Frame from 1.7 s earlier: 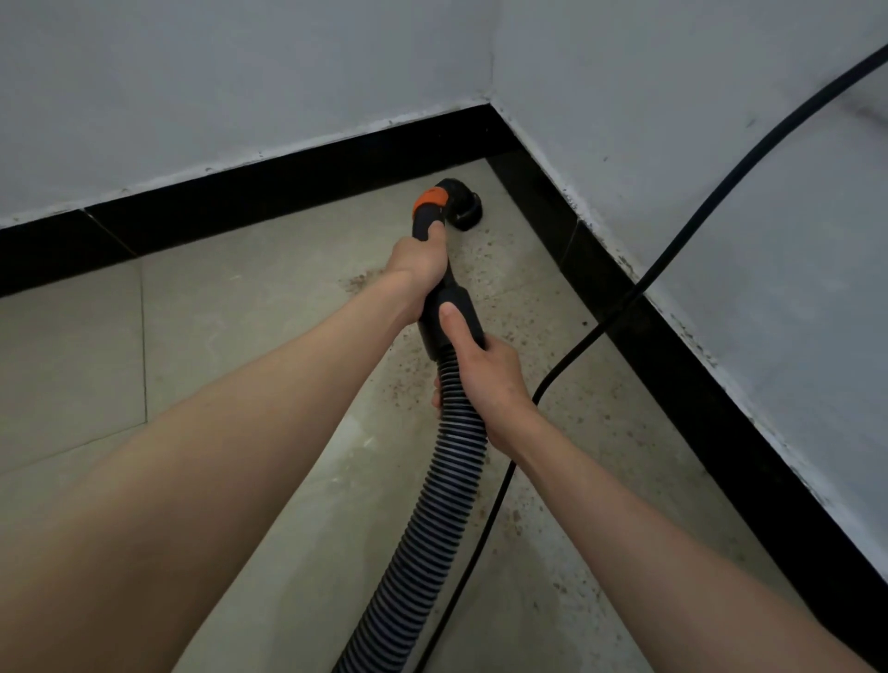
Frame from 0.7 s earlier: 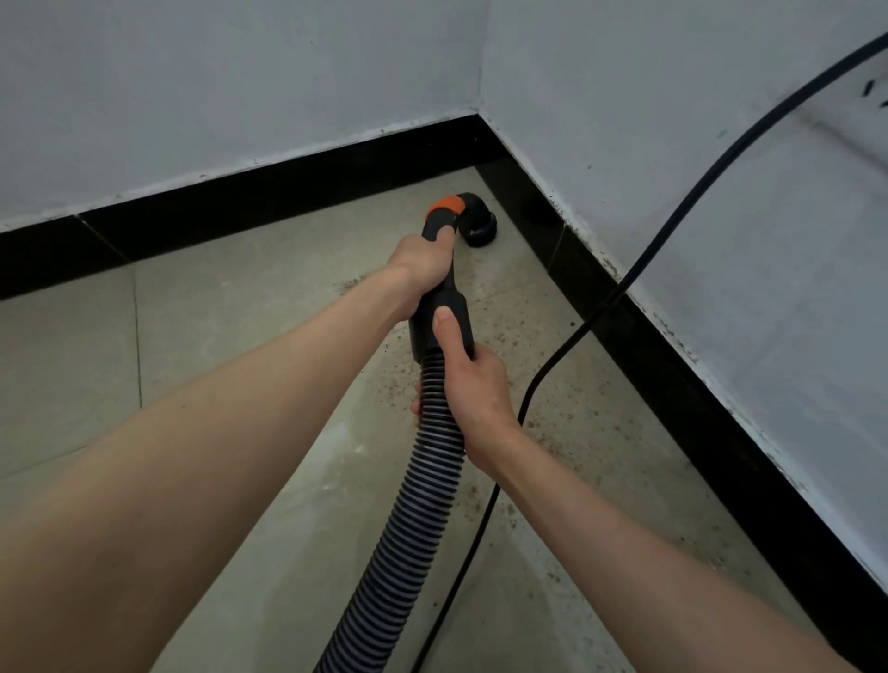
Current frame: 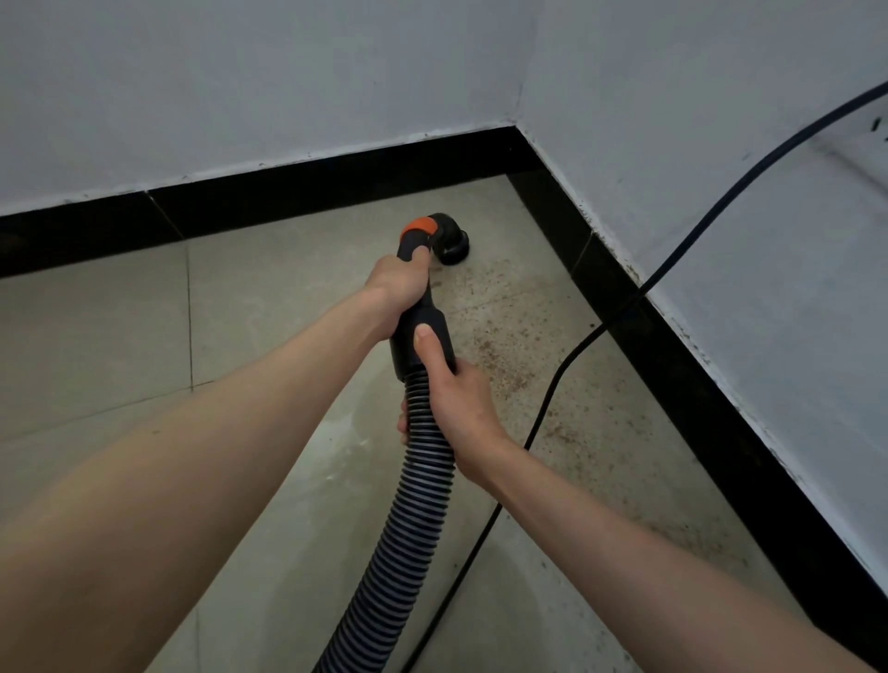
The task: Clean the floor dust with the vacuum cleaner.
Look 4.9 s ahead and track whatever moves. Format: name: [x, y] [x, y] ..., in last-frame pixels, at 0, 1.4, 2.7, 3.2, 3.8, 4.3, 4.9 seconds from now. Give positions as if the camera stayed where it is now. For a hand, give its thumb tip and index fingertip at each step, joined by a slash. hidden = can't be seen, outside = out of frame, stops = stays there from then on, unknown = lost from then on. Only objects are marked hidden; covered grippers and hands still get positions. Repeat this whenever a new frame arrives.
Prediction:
black and orange vacuum handle with brush and hose: [416, 304] [247, 368] [384, 284] [476, 252] [460, 261] [370, 321] [325, 382]
left hand: [423, 247]/[424, 277] [235, 304]/[246, 331] [378, 236]/[378, 262] [476, 201]/[470, 227] [462, 209]/[456, 235] [363, 264]/[369, 292] [312, 297]/[321, 326]
right hand: [414, 324]/[404, 375] [248, 403]/[281, 438] [395, 305]/[408, 343] [480, 268]/[477, 299] [468, 277]/[471, 302] [373, 349]/[382, 374] [319, 429]/[344, 438]

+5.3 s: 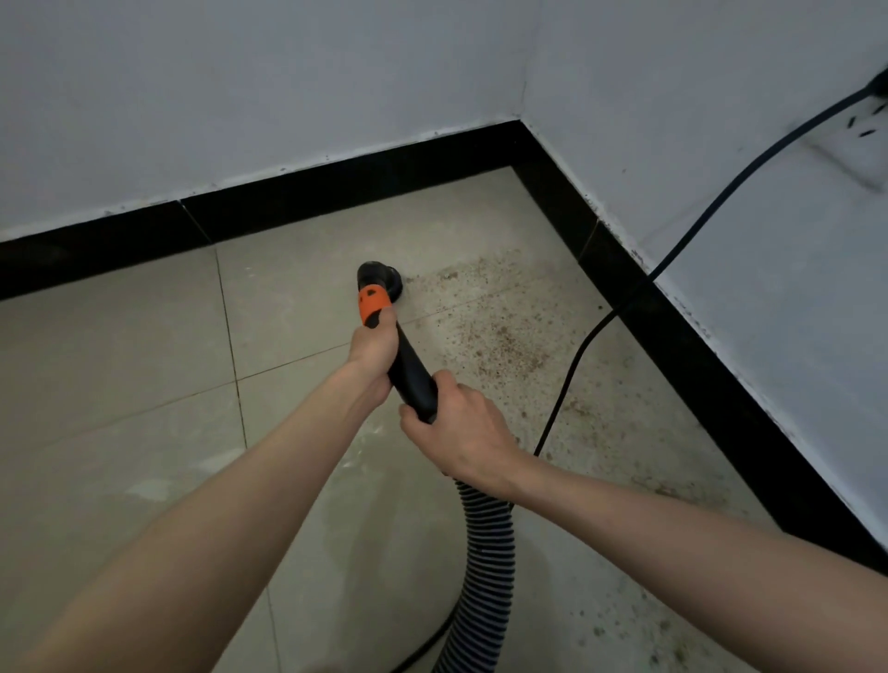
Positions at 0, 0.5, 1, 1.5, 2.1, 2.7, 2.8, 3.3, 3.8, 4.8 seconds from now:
black and orange vacuum handle with brush and hose: [405, 368] [419, 358] [448, 355] [486, 340] [526, 321] [550, 333] [554, 335] [555, 347] [534, 362] [459, 371]
left hand: [391, 308]/[398, 330] [405, 304]/[411, 324] [441, 304]/[446, 322] [478, 283]/[488, 311] [530, 267]/[535, 293] [558, 280]/[555, 304] [562, 281]/[559, 303] [561, 288]/[563, 316] [533, 299]/[526, 320] [446, 307]/[453, 329]
right hand: [401, 399]/[429, 393] [410, 379]/[436, 394] [443, 378]/[467, 389] [483, 359]/[504, 368] [512, 337]/[526, 357] [535, 345]/[539, 371] [540, 347]/[539, 371] [544, 359]/[531, 391] [524, 374]/[510, 416] [451, 388]/[455, 423]

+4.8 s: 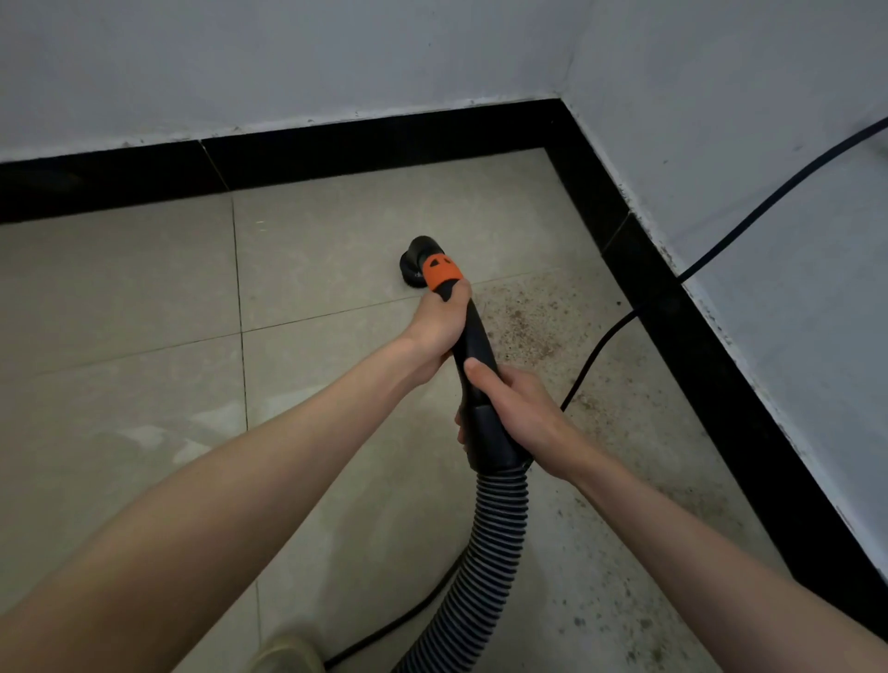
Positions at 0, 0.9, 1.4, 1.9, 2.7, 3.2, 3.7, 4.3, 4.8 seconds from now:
black and orange vacuum handle with brush and hose: [472, 347] [467, 401] [464, 398] [441, 393] [431, 375] [408, 368] [418, 403] [441, 411] [492, 395]
left hand: [466, 281]/[469, 304] [458, 328]/[455, 347] [455, 322]/[455, 346] [430, 319]/[431, 341] [437, 291]/[438, 316] [427, 293]/[428, 317] [431, 330]/[436, 357] [449, 330]/[444, 362] [494, 320]/[494, 352]
right hand: [463, 362]/[463, 398] [455, 429]/[480, 445] [451, 426]/[476, 436] [427, 420]/[453, 434] [452, 442]/[445, 457] [442, 402]/[421, 472] [416, 446]/[431, 450] [437, 439]/[453, 464] [491, 419]/[498, 447]

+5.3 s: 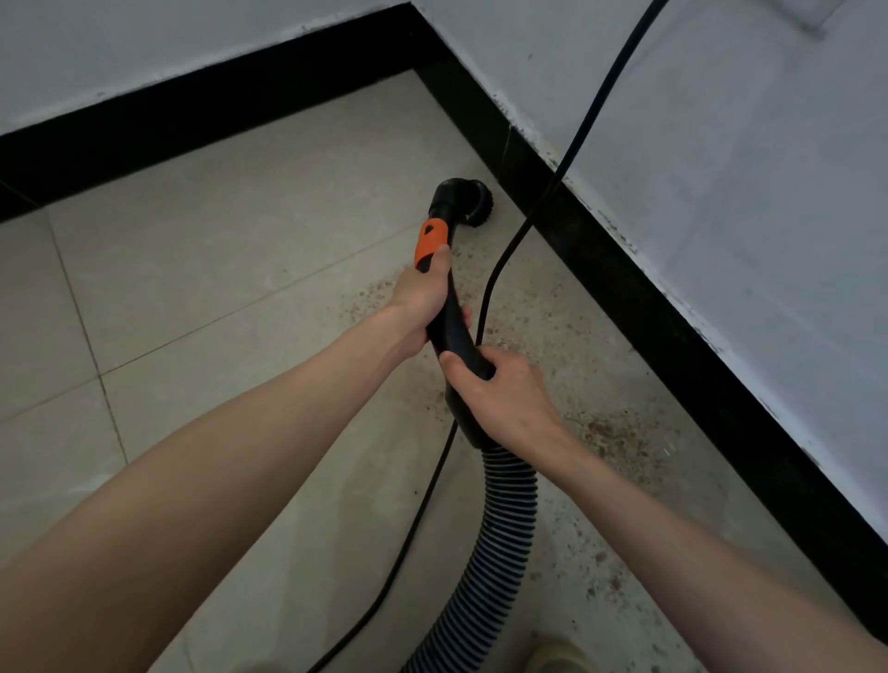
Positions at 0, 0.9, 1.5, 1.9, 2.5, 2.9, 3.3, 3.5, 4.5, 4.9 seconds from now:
black and orange vacuum handle with brush and hose: [447, 325] [451, 328] [429, 341] [382, 333] [407, 371] [396, 358] [361, 374] [368, 400] [330, 392] [340, 440]
left hand: [449, 249]/[451, 280] [467, 253]/[463, 288] [452, 266]/[447, 302] [391, 252]/[393, 286] [432, 289]/[426, 324] [418, 277]/[413, 313] [370, 287]/[372, 320] [382, 310]/[382, 346] [337, 301]/[340, 339] [338, 343]/[345, 382]
right hand: [440, 350]/[451, 378] [438, 350]/[446, 379] [413, 367]/[421, 394] [369, 355]/[384, 387] [393, 397]/[400, 427] [383, 386]/[392, 417] [352, 401]/[371, 438] [354, 432]/[369, 464] [313, 421]/[333, 446] [329, 478]/[348, 502]

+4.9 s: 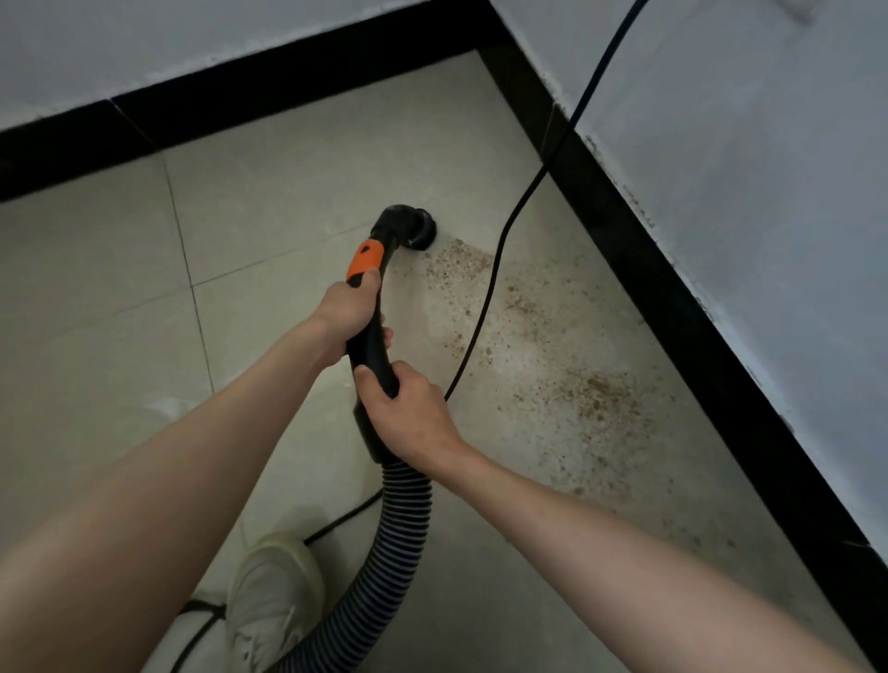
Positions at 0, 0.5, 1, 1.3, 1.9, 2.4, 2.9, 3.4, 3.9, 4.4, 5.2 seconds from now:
black and orange vacuum handle with brush and hose: [368, 341] [421, 375] [416, 366] [328, 352] [300, 305] [338, 366] [389, 383] [412, 362] [314, 373] [374, 418] [291, 451]
left hand: [376, 268]/[378, 300] [435, 298]/[438, 331] [424, 290]/[423, 321] [324, 281]/[334, 313] [298, 240]/[308, 270] [332, 290]/[343, 320] [401, 305]/[400, 341] [429, 286]/[427, 322] [312, 295]/[321, 325] [379, 333]/[385, 369] [272, 370]/[283, 397]
right hand: [355, 361]/[367, 388] [410, 399]/[421, 418] [405, 391]/[413, 414] [324, 382]/[343, 403] [287, 323]/[310, 346] [325, 388]/[337, 416] [372, 405]/[380, 434] [395, 381]/[401, 409] [301, 394]/[321, 425] [362, 444]/[375, 474] [284, 479]/[309, 505]

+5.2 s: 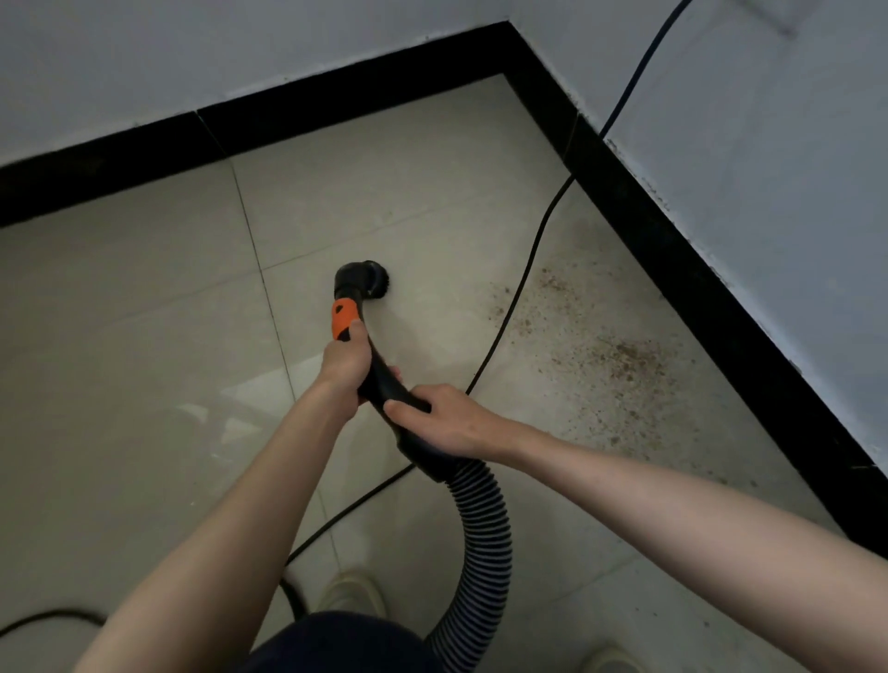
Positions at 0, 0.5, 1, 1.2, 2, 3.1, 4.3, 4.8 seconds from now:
black and orange vacuum handle with brush and hose: [380, 384] [463, 406] [469, 393] [477, 359] [467, 255] [634, 327] [538, 323] [527, 322]
black power cord: [547, 215] [547, 215] [547, 215] [547, 215] [547, 215] [547, 215] [491, 173] [506, 185]
left hand: [361, 320]/[366, 346] [449, 338]/[444, 362] [464, 340]/[475, 364] [479, 302]/[491, 317] [517, 159]/[529, 175] [649, 386]/[628, 367] [370, 306]/[362, 309] [371, 294]/[368, 292]
right hand: [383, 400]/[400, 425] [463, 427]/[479, 456] [467, 435]/[476, 447] [462, 414]/[475, 394] [450, 320]/[444, 307] [635, 235]/[633, 253] [518, 273]/[521, 292] [514, 262]/[509, 288]

